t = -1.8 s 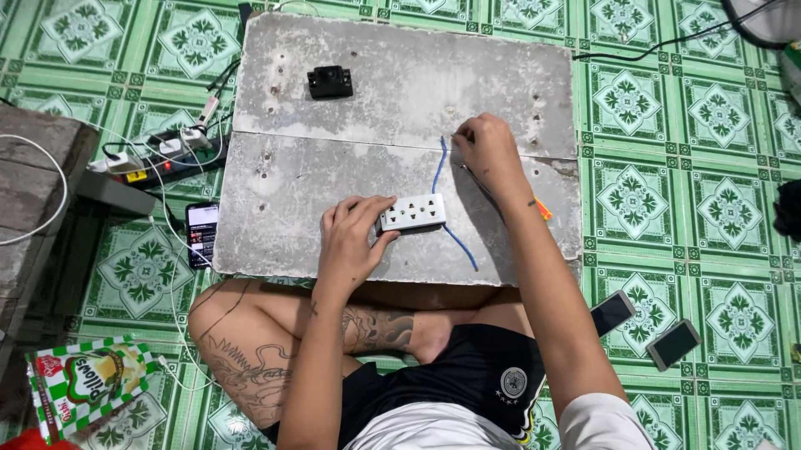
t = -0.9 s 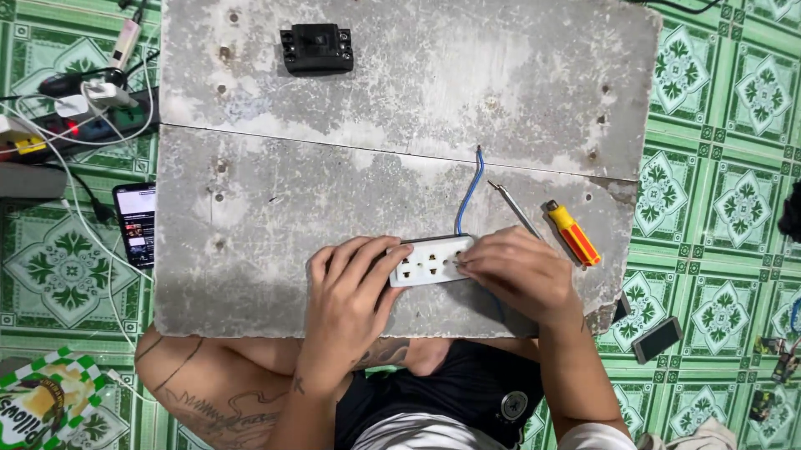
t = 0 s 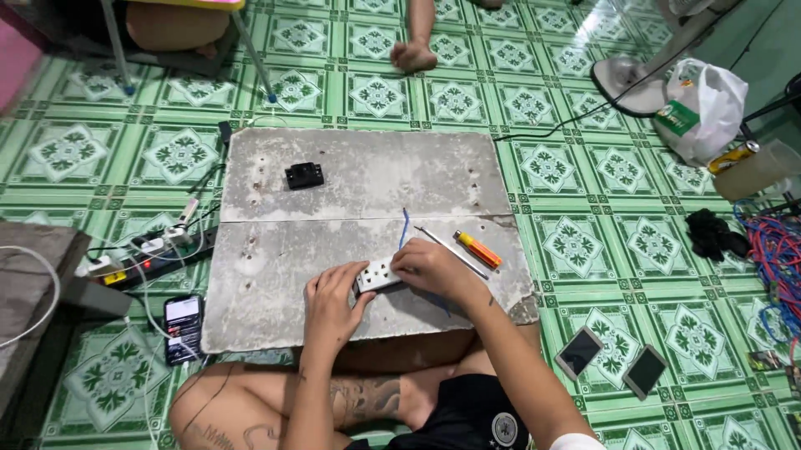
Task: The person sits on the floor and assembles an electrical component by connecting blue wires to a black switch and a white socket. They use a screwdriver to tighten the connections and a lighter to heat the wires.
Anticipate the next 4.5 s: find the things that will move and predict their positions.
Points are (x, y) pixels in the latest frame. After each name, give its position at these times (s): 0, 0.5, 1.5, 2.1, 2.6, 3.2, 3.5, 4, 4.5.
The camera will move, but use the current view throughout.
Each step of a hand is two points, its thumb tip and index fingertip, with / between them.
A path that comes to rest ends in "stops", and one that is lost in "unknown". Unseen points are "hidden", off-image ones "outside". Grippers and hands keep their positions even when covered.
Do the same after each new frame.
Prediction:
metal screwdriver shaft: (452, 251) (452, 251) (452, 251) (436, 244) (442, 256) (443, 241) (407, 238) (405, 244) (394, 253)
left hand: (373, 295)/(368, 263) (372, 299)/(367, 266) (369, 306)/(362, 273) (372, 302)/(363, 271) (397, 284)/(399, 260) (389, 275)/(385, 267) (384, 275)/(383, 267) stops
right hand: (392, 274)/(395, 272) (393, 276)/(396, 273) (435, 274)/(434, 254) (450, 261)/(445, 250) (455, 273)/(447, 259) (432, 255)/(421, 259) (398, 244)/(393, 253) (394, 251)/(391, 258) (377, 260)/(385, 260)

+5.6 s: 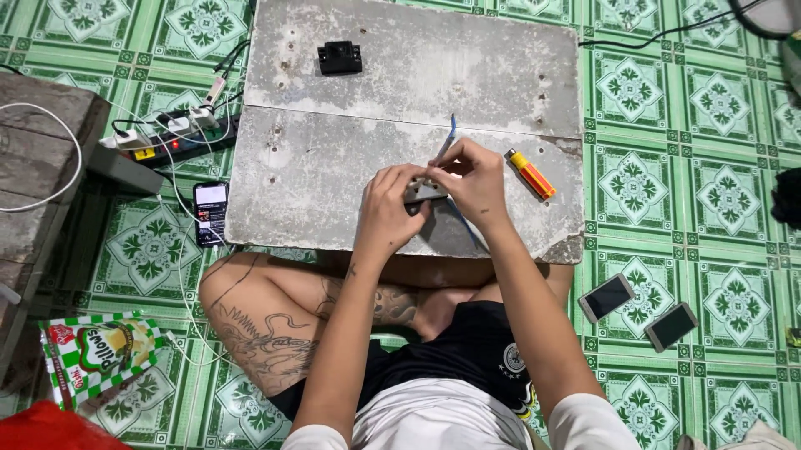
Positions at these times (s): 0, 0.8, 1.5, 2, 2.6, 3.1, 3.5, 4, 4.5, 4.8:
white socket with blue wires: (425, 190) (423, 188) (424, 190) (423, 192) (424, 191) (424, 188) (422, 186) (419, 187) (407, 200) (406, 198)
metal screwdriver shaft: (439, 155) (439, 149) (444, 168) (435, 160) (444, 162) (478, 188) (458, 192) (442, 186) (406, 195) (408, 191)
left hand: (424, 209)/(421, 178) (425, 207)/(422, 179) (424, 206)/(417, 182) (424, 207)/(420, 178) (423, 209)/(423, 178) (426, 210)/(424, 173) (423, 210)/(415, 165) (420, 212)/(413, 163) stops
right hand: (426, 168)/(435, 161) (426, 164)/(422, 158) (433, 170)/(414, 161) (430, 171)/(423, 165) (426, 172)/(434, 165) (468, 190)/(466, 183) (466, 200)/(462, 196) (433, 188)/(428, 185) (419, 194)/(406, 189) (421, 195)/(406, 190)

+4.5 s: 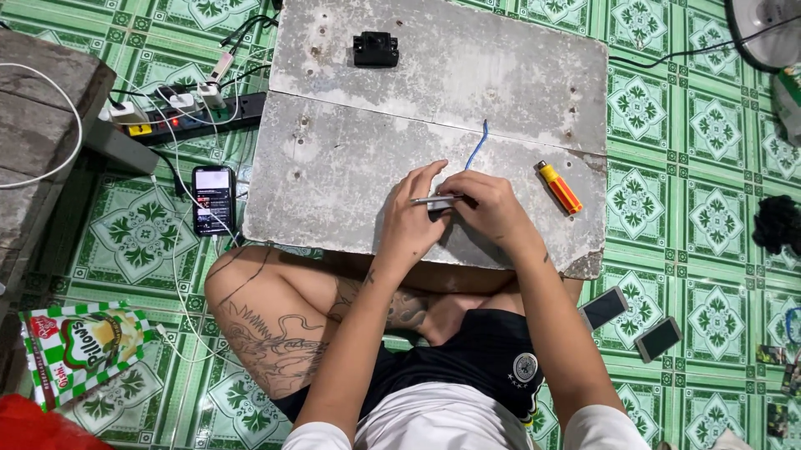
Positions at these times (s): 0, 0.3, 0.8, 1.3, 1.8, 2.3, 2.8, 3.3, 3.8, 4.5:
metal screwdriver shaft: (438, 199) (441, 195) (439, 198) (485, 147) (461, 151) (463, 161) (460, 165) (466, 168) (464, 164) (555, 210)
left hand: (446, 214)/(445, 161) (447, 215)/(445, 162) (446, 217)/(446, 168) (449, 213)/(444, 181) (450, 204)/(439, 186) (436, 199)/(438, 189) (443, 209)/(437, 189) (443, 208)/(437, 188) (442, 208)/(437, 188) (443, 234)/(445, 221)
right hand: (452, 199)/(441, 192) (454, 200)/(441, 194) (448, 203)/(440, 194) (477, 159)/(471, 144) (448, 162)/(452, 150) (436, 172)/(456, 161) (439, 175)/(450, 165) (445, 178)/(455, 169) (443, 175)/(455, 168) (552, 216)/(544, 207)

